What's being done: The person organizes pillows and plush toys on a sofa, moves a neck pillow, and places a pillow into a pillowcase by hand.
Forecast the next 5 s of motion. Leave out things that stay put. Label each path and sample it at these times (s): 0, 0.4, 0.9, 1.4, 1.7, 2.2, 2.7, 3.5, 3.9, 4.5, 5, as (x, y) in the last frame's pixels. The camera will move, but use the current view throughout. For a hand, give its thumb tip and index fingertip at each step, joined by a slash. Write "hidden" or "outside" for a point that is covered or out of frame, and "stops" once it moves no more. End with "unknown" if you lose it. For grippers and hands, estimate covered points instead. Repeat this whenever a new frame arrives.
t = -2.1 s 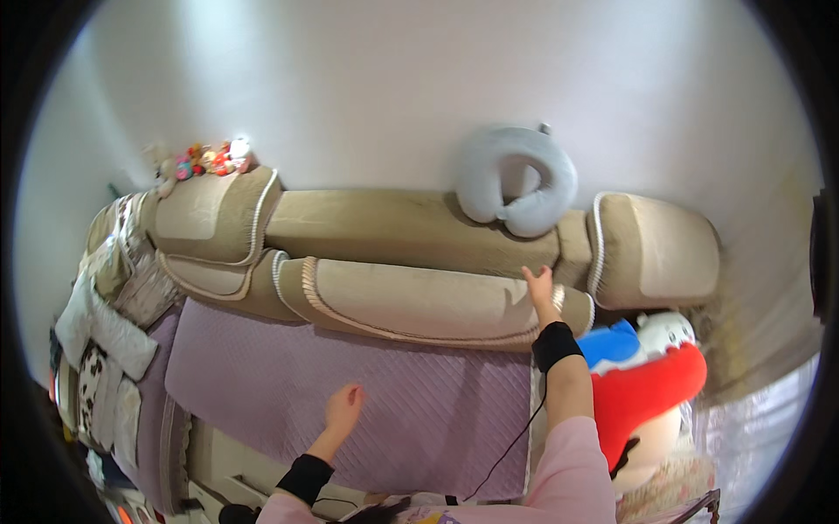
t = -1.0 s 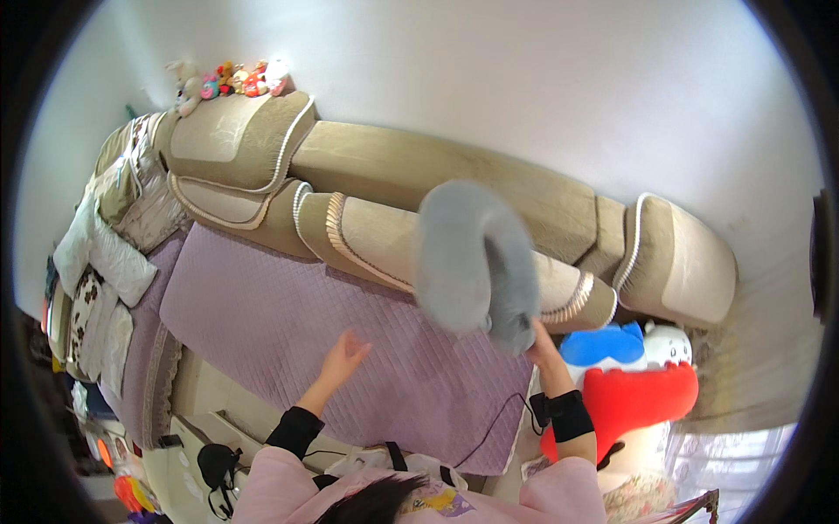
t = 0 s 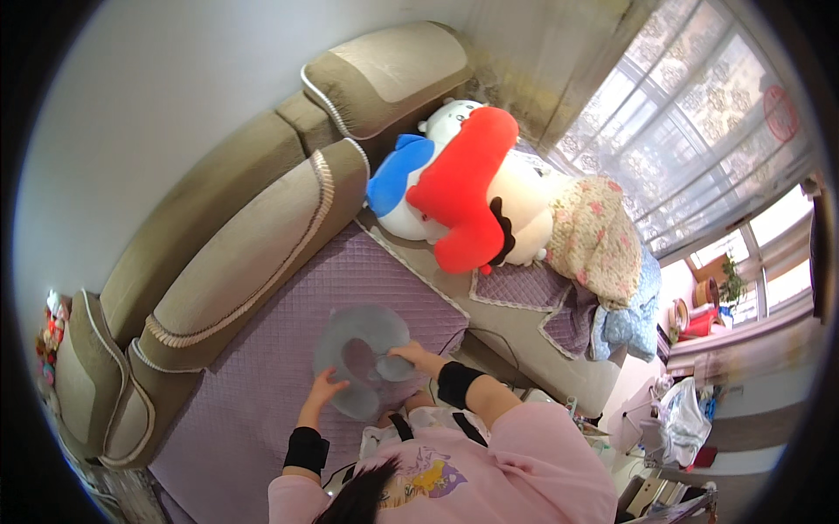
gray neck pillow: (367, 360) (368, 327) (400, 335) stops
red plush horse: (464, 186) (464, 186) (464, 186) (460, 178) (458, 181) (452, 194) (355, 271) (326, 358) (329, 367) (333, 386) (344, 381)
left hand: (348, 384)/(333, 368) (341, 391)/(336, 387) (367, 374)/(360, 374) (384, 343)/(374, 342) (378, 352)/(368, 352) (376, 351)/(366, 351) (383, 347)/(327, 349) (268, 395)/(260, 390) (287, 409)/(278, 400) (295, 441)/(282, 429) (290, 414)/(282, 418)
right hand: (388, 355)/(389, 351) (388, 335)/(397, 320) (449, 281)/(451, 277) (458, 245)/(472, 219) (465, 222)/(472, 206) (440, 239)/(440, 231) (369, 255)/(370, 260) (399, 316)/(398, 319) (418, 325)/(418, 320) (381, 340)/(338, 326) (385, 332)/(377, 328)

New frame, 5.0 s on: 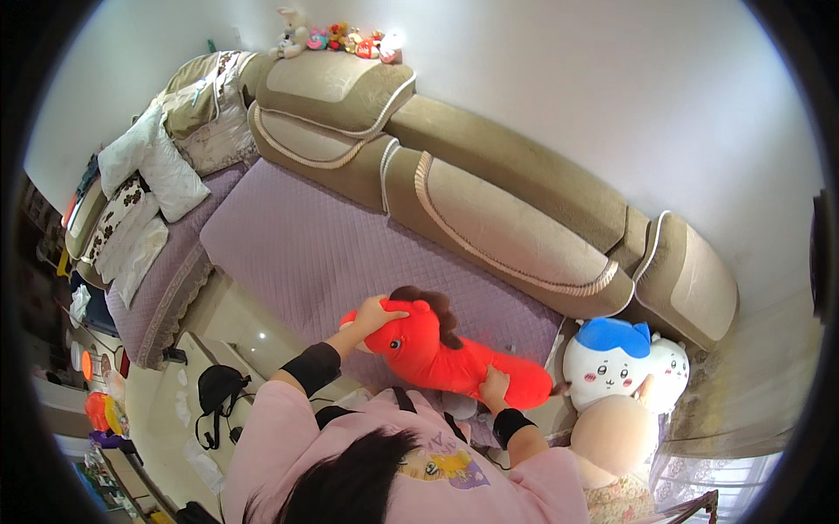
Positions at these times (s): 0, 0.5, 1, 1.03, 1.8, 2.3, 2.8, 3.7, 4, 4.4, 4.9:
red plush horse: (448, 359) (406, 302) (386, 205) (385, 192) (459, 65) (460, 90) (456, 81) (462, 93) (465, 104) (470, 96) (470, 96)
left hand: (405, 316)/(394, 307) (325, 249)/(310, 251) (364, 192)/(357, 173) (364, 178)/(358, 161) (430, 46)/(428, 43) (438, 69)/(417, 65) (447, 71)/(427, 60) (442, 84)/(416, 62) (434, 87)/(414, 89) (409, 112)/(415, 93) (384, 234)/(397, 223)
right hand: (487, 381)/(489, 373) (446, 322)/(451, 310) (433, 240)/(440, 229) (434, 230)/(441, 219) (499, 83)/(509, 77) (500, 105)/(508, 99) (517, 82)/(520, 85) (522, 159)/(549, 149) (519, 171)/(543, 167) (484, 176)/(506, 185) (462, 333)/(475, 335)

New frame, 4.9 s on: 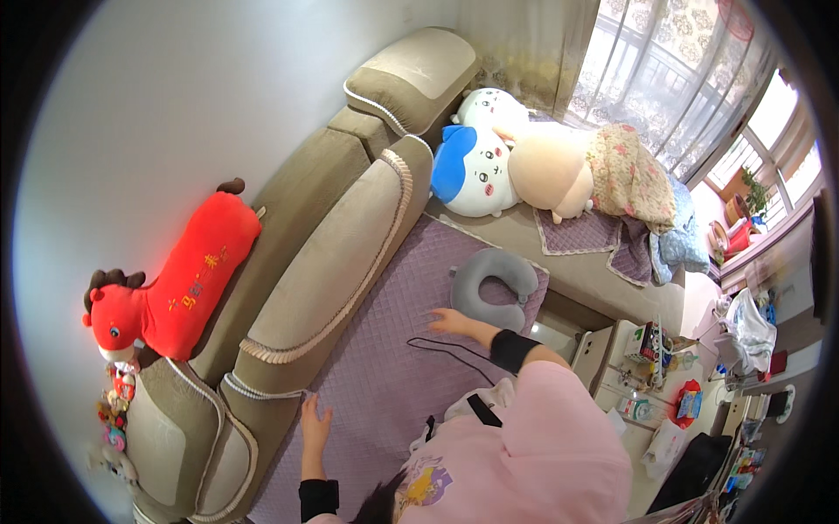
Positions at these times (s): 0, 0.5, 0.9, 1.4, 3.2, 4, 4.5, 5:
gray neck pillow: (494, 288) (494, 288) (494, 288) (494, 288) (383, 254) (431, 261) (369, 267) (387, 290)
left hand: (330, 411)/(316, 396) (399, 402)/(388, 390) (425, 390)/(414, 381) (471, 319)/(460, 318) (405, 298)/(374, 317) (430, 285)/(406, 296) (367, 294)/(339, 303) (388, 312)/(367, 311)
right hand: (430, 326)/(430, 311) (490, 359)/(489, 347) (512, 331)/(509, 329) (526, 277)/(525, 272) (443, 233)/(439, 224) (467, 236)/(472, 240) (414, 250)/(413, 244) (393, 160)/(394, 147)

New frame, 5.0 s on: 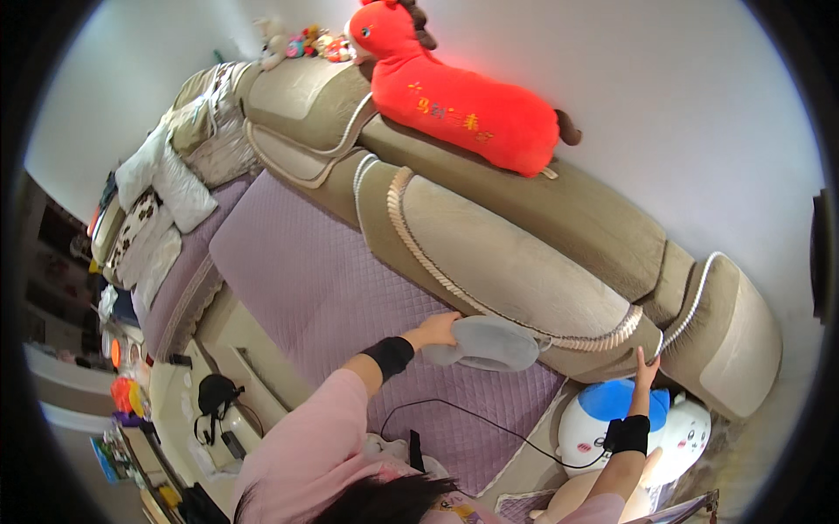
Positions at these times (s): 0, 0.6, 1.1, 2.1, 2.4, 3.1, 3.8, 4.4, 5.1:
gray neck pillow: (481, 343) (441, 331) (441, 331) (441, 331) (441, 331) (441, 331) (441, 331) (441, 331) (448, 327)
long beige sofa back cushion: (505, 272) (483, 278) (487, 272) (495, 260) (506, 268) (514, 274) (491, 260) (502, 268) (500, 262)
left hand: (453, 344)/(457, 320) (372, 200)/(354, 196) (359, 183)/(358, 183) (369, 165)/(361, 158) (463, 259)/(477, 221) (465, 266)/(476, 225) (416, 235)/(421, 186) (410, 234)/(417, 186) (417, 326)/(398, 298)
right hand: (637, 348)/(654, 346) (626, 390)/(635, 386) (629, 400)/(639, 389) (630, 370)/(636, 366) (638, 373)/(644, 363) (635, 342)/(637, 340) (557, 326)/(578, 281) (555, 320)/(575, 278) (454, 367)/(486, 366)

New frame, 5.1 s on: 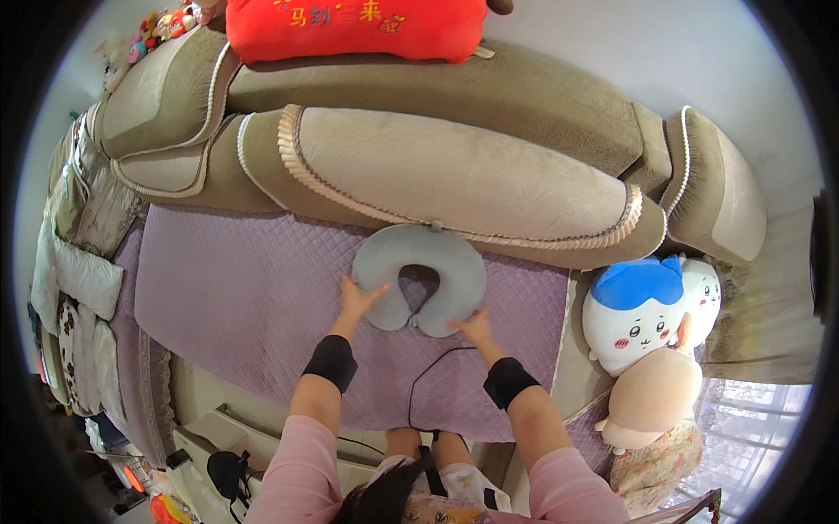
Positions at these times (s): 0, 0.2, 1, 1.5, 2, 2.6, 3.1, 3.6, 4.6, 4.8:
gray neck pillow: (419, 279) (417, 281) (583, 405) (737, 361) (720, 158) (615, 23) (570, 34) stops
left hand: (384, 294)/(347, 272) (381, 300)/(360, 286) (512, 422)/(510, 395) (621, 409)/(628, 329) (612, 171)/(556, 89) (549, 32)/outside (520, 49)/(481, 20) (500, 75)/(480, 36) (457, 346)/(474, 323) (479, 389)/(497, 367)
right hand: (448, 321)/(479, 304) (443, 325)/(462, 311) (613, 444)/(628, 419) (735, 395)/(762, 359) (721, 272)/(751, 227) (645, 89)/(675, 86) (596, 85)/(628, 84) (587, 96)/(609, 103) (571, 398)/(573, 388) (555, 436)/(561, 424)

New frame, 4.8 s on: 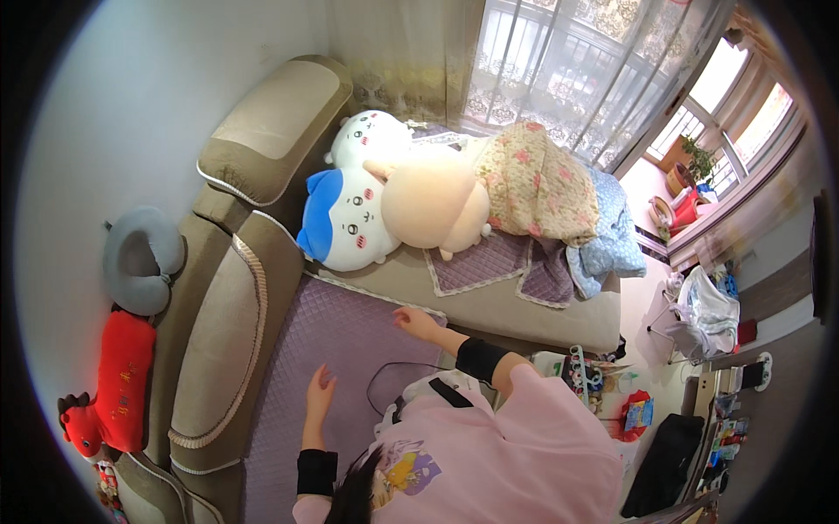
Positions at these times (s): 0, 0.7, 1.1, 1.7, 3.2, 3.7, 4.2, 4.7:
left hand: (334, 381)/(323, 365) (345, 439)/(334, 434) (342, 469)/(331, 469) (356, 518)/(349, 520) outside outside outside unknown
right hand: (399, 322)/(394, 315) (391, 339)/(384, 338) (327, 361)/(321, 364) (308, 439)/(305, 440) outside outside outside unknown

